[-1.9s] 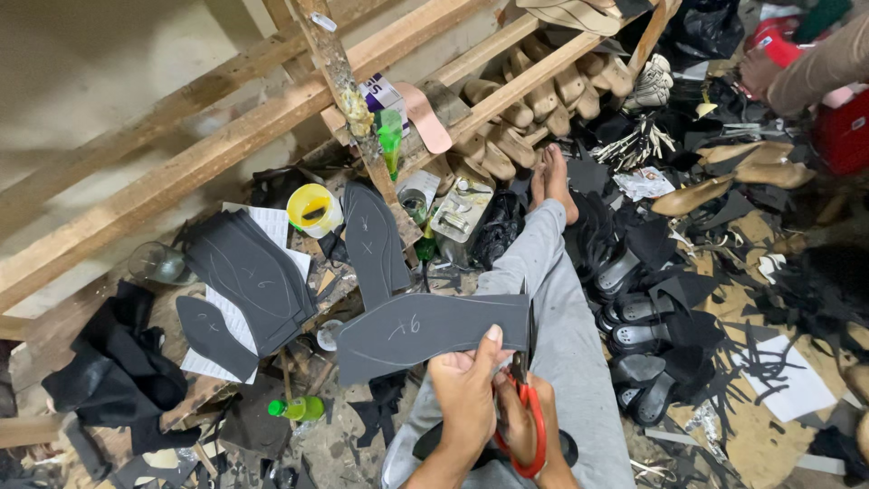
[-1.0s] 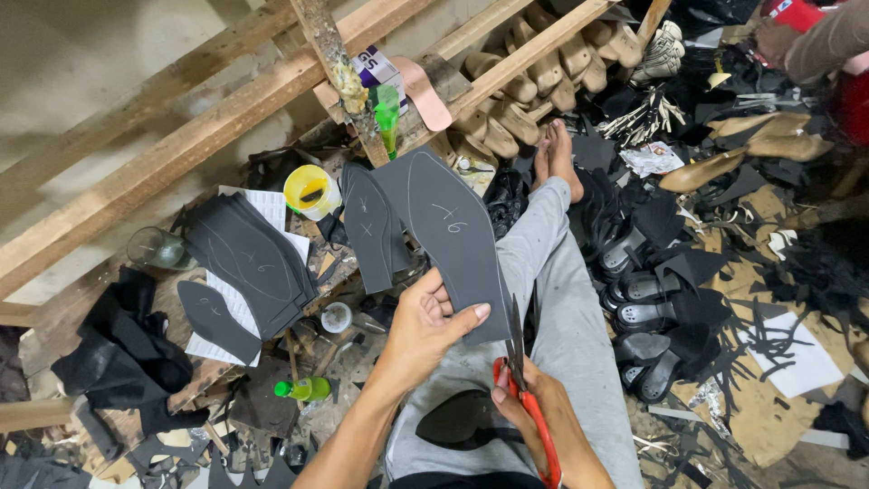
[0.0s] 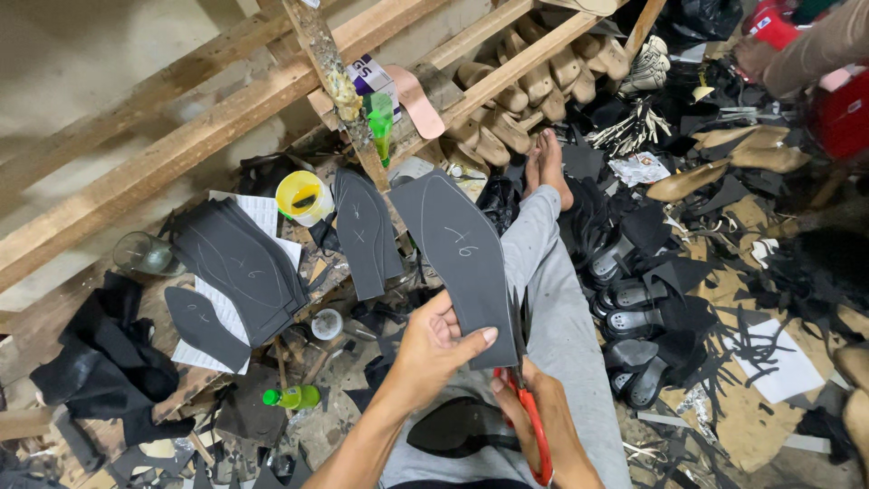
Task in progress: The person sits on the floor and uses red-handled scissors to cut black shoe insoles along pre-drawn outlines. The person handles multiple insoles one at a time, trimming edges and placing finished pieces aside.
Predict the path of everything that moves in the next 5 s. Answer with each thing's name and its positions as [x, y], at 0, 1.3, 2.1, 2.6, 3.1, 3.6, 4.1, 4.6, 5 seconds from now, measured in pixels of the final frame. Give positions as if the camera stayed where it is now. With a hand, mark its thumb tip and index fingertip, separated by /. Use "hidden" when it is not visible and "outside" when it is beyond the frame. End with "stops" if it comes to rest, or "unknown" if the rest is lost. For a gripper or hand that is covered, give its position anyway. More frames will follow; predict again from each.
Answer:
red-handled scissors: [520, 369] [530, 379] [538, 382] [539, 395] [510, 401] [494, 382] [460, 378] [417, 366] [352, 349]
black insole sheet with drawn outline: [462, 266] [481, 282] [507, 291] [507, 285] [460, 290] [433, 305] [388, 323] [344, 318] [285, 304]
left hand: [493, 337]/[492, 297] [508, 319]/[499, 288] [522, 311]/[518, 288] [524, 312]/[520, 283] [481, 317]/[474, 287] [448, 306]/[448, 293] [406, 320]/[402, 304] [356, 311]/[354, 294] [297, 300]/[296, 283]
right hand: [496, 381]/[498, 386] [506, 383]/[499, 380] [503, 384]/[506, 382] [495, 388]/[499, 388] [475, 402]/[478, 355] [470, 394]/[471, 401] [438, 379]/[436, 367] [397, 367]/[392, 370] [331, 355]/[333, 339]

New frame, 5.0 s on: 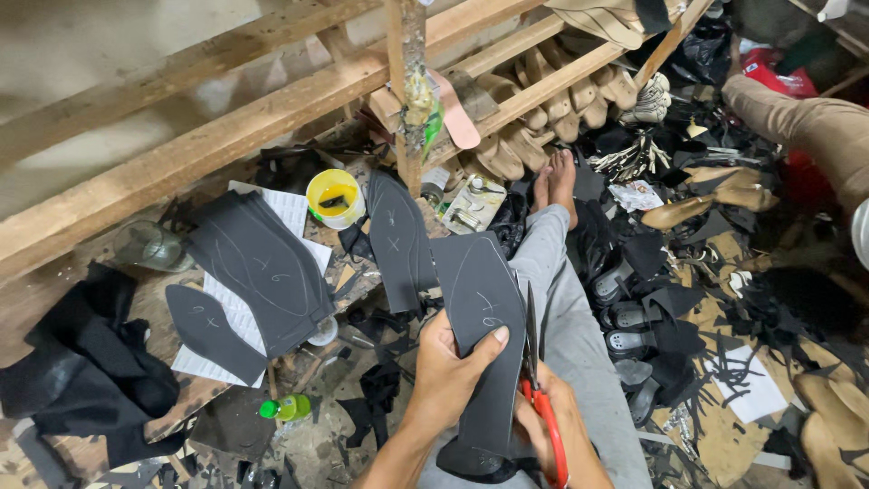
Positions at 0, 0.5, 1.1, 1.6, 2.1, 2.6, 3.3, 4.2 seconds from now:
red-handled scissors: [534, 387] [477, 377] [437, 370] [443, 366] [473, 386] [551, 420] [651, 415] [669, 425]
black insole sheet with drawn outline: [486, 337] [419, 343] [387, 339] [398, 335] [429, 350] [516, 388] [625, 377] [649, 391]
left hand: [503, 334]/[497, 313] [434, 337]/[429, 316] [391, 324]/[392, 322] [404, 321]/[404, 313] [434, 320]/[434, 308] [527, 360]/[520, 350] [639, 352]/[630, 346] [667, 369]/[661, 360]
right hand: [512, 392]/[502, 372] [452, 400]/[449, 388] [418, 387]/[418, 380] [423, 384]/[418, 372] [458, 406]/[449, 357] [532, 436]/[526, 419] [638, 433]/[619, 390] [653, 432]/[656, 453]

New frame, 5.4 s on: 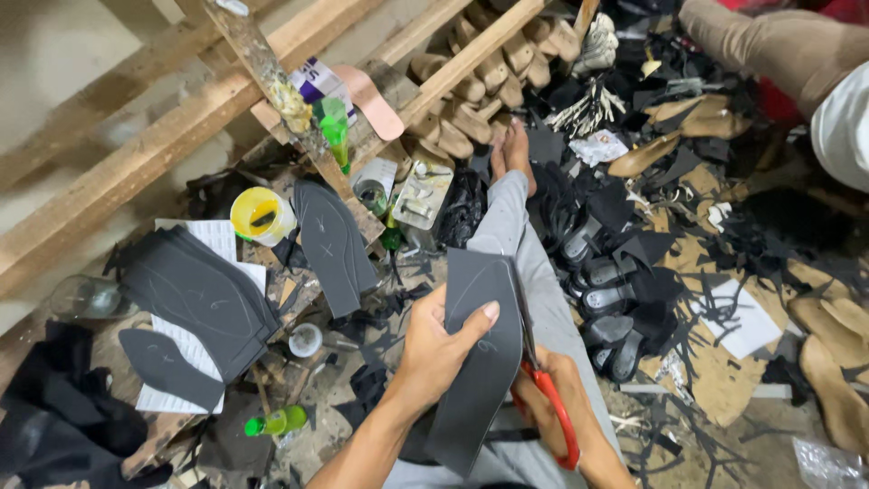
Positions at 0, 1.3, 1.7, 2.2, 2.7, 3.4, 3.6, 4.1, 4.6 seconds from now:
red-handled scissors: [534, 364] [515, 338] [514, 342] [507, 358] [500, 359] [488, 379] [488, 382] [500, 361] [487, 365]
black insole sheet with drawn outline: [483, 356] [444, 365] [438, 372] [427, 385] [412, 388] [391, 412] [392, 416] [399, 345] [367, 329]
left hand: [493, 306]/[495, 295] [465, 304]/[476, 294] [467, 320]/[479, 306] [460, 334]/[469, 321] [445, 340]/[458, 328] [431, 357]/[446, 344] [434, 362]/[447, 349] [437, 362]/[439, 321] [423, 314]/[415, 299]
right hand: [514, 370]/[514, 382] [491, 346]/[501, 366] [496, 351]/[499, 373] [487, 374]/[497, 375] [476, 374]/[486, 381] [461, 392]/[470, 387] [463, 393]/[475, 396] [478, 374]/[489, 409] [468, 382]/[481, 402]

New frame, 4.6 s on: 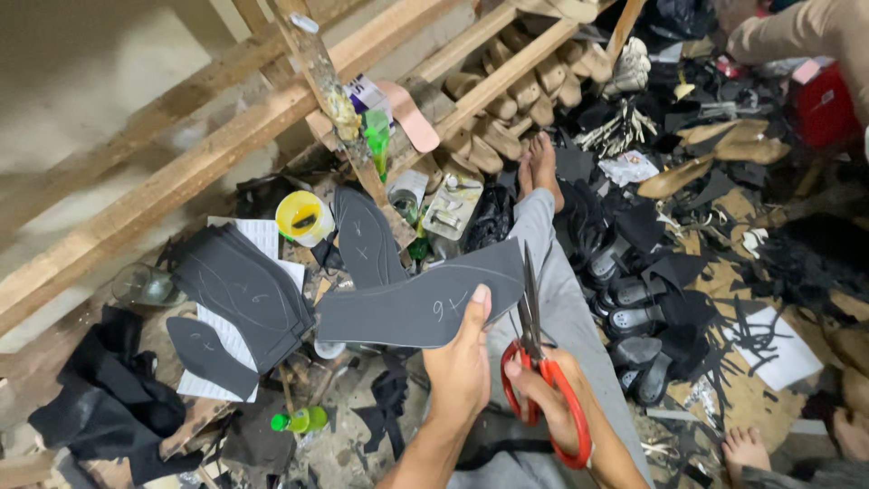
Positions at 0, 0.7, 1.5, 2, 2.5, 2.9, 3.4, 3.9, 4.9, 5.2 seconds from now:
red-handled scissors: [532, 353] [518, 333] [518, 334] [529, 342] [535, 353] [539, 355] [543, 360] [541, 360] [548, 364] [560, 363]
black insole sheet with drawn outline: [424, 307] [408, 307] [413, 265] [417, 254] [419, 258] [440, 254] [443, 254] [448, 256] [486, 266] [502, 268]
left hand: [477, 296]/[469, 282] [470, 291]/[466, 286] [461, 268]/[447, 257] [484, 278]/[478, 264] [483, 286]/[475, 270] [501, 282]/[493, 274] [505, 296]/[497, 286] [508, 307]/[502, 296] [517, 300]/[509, 289] [525, 303]/[516, 285]
right hand: [514, 367]/[525, 388] [494, 338]/[503, 350] [498, 345]/[517, 372] [507, 350]/[527, 375] [515, 366]/[533, 385] [520, 362]/[532, 377] [521, 363]/[537, 381] [521, 364]/[537, 382] [532, 369]/[541, 388] [539, 365]/[552, 392]

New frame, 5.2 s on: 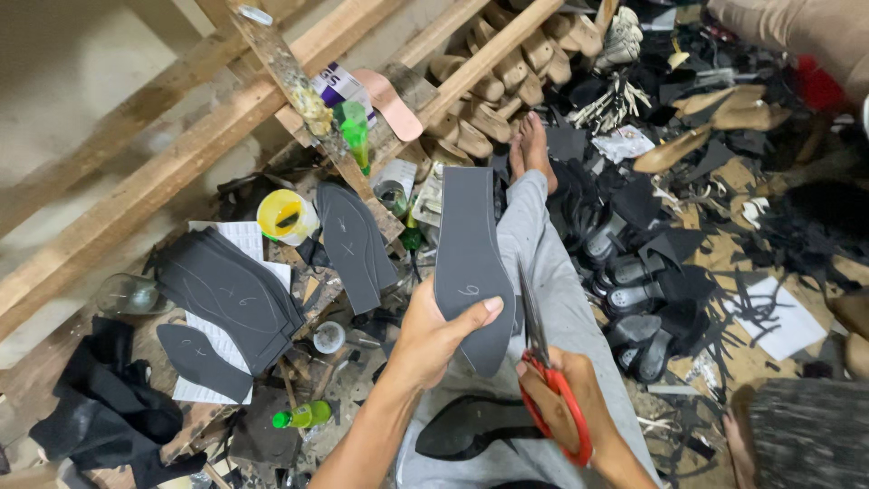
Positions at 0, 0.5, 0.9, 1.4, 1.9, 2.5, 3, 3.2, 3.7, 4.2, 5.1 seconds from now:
red-handled scissors: [540, 361] [549, 360] [538, 353] [536, 354] [536, 359] [541, 370] [552, 397] [529, 332] [522, 333] [535, 304] [536, 295]
black insole sheet with drawn outline: [471, 269] [498, 286] [486, 282] [488, 292] [491, 314] [491, 331] [502, 346] [508, 364] [505, 365] [489, 295] [476, 301]
black molded shoe sole: [481, 425] [481, 425] [481, 425] [481, 425] [481, 425] [481, 425] [481, 425] [481, 425] [481, 425] [481, 425] [412, 307]
left hand: [496, 304]/[487, 286] [510, 312]/[509, 302] [494, 291]/[496, 289] [494, 291]/[498, 280] [489, 291]/[493, 295] [481, 283]/[488, 270] [480, 279]/[485, 268] [488, 292]/[493, 282] [479, 292]/[483, 286] [456, 367]/[438, 347] [383, 270]/[396, 256]
right hand: [519, 365]/[533, 392] [527, 370]/[520, 363] [517, 359]/[508, 356] [518, 360]/[514, 371] [522, 357]/[500, 327] [505, 131]/[480, 129] [526, 55]/[494, 30] [527, 60]/[493, 35] [524, 55]/[493, 52] [499, 311]/[500, 304] [500, 320]/[509, 308]

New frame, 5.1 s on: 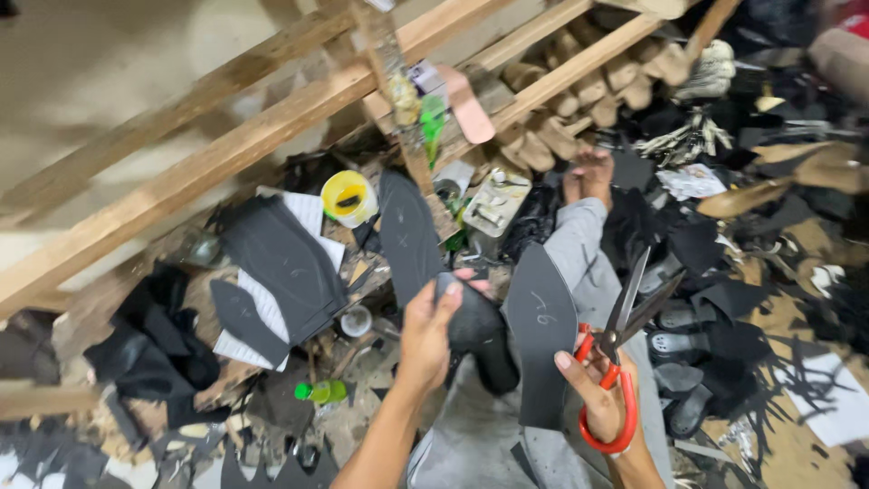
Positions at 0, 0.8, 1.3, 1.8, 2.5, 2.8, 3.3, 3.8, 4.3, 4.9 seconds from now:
red-handled scissors: [607, 342] [513, 289] [498, 282] [508, 281] [543, 242] [554, 215] [545, 219] [547, 277] [563, 290] [571, 339]
black insole sheet with drawn outline: [540, 334] [454, 289] [438, 279] [447, 265] [488, 230] [503, 209] [501, 201] [514, 221] [513, 258] [528, 340]
black molded shoe sole: [481, 330] [442, 289] [425, 278] [440, 262] [492, 218] [510, 195] [510, 186] [533, 191] [522, 258] [526, 368]
left hand: [457, 287]/[470, 274] [423, 233]/[439, 227] [406, 221]/[421, 215] [415, 213]/[425, 210] [455, 175]/[467, 174] [469, 161]/[478, 159] [459, 168]/[467, 165] [460, 181]/[475, 173] [462, 212]/[471, 204] [475, 245]/[480, 245]
right hand: [564, 360]/[574, 348] [480, 306]/[489, 296] [463, 296]/[474, 287] [478, 287]/[491, 278] [509, 247]/[527, 237] [525, 221]/[544, 212] [517, 232]/[546, 208] [539, 266]/[568, 244] [537, 301]/[560, 286] [547, 368]/[548, 346]

